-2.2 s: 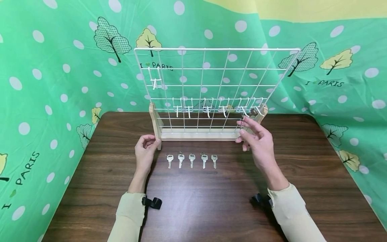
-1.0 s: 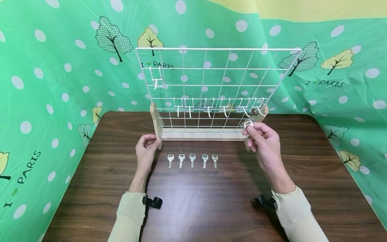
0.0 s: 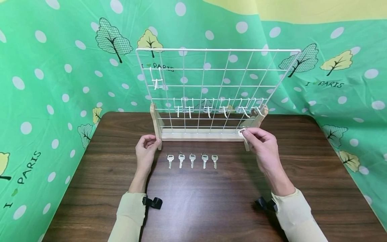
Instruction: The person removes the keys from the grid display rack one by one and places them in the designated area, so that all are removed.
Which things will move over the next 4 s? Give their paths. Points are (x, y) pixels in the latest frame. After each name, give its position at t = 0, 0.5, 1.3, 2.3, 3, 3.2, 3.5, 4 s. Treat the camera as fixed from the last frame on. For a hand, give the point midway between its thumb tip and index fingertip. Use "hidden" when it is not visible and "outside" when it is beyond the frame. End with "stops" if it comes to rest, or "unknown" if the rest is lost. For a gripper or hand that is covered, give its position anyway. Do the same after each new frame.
silver key with small ring: (242, 134) (235, 145) (230, 154) (225, 161) stops
right hand: (250, 132) (241, 142) (238, 152) (232, 158) (233, 160) stops

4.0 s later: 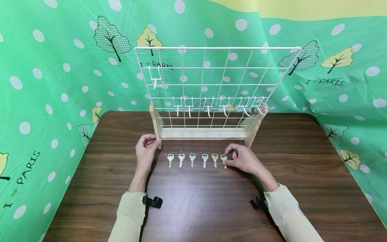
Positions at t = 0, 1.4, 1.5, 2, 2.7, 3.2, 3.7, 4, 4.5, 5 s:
silver key with small ring: (253, 116) (253, 116) (253, 116) (253, 116) (253, 116) (253, 116) (253, 115) (256, 116) (257, 121) (257, 123)
right hand: (231, 160) (240, 146) (243, 143) (257, 129) (265, 118) (266, 112) (261, 112) (264, 112) (268, 114) (266, 115)

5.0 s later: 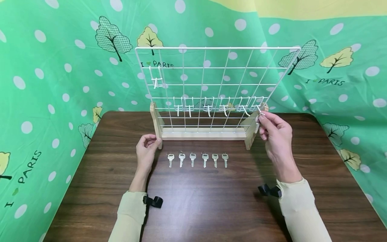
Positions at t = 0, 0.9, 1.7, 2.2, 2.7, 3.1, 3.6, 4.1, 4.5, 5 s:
silver key with small ring: (258, 123) (263, 128) (252, 144) (243, 154) (238, 158) (235, 160) stops
right hand: (266, 115) (273, 119) (261, 137) (250, 148) (246, 152) (243, 154) (242, 154) (242, 153) (242, 154) (241, 158)

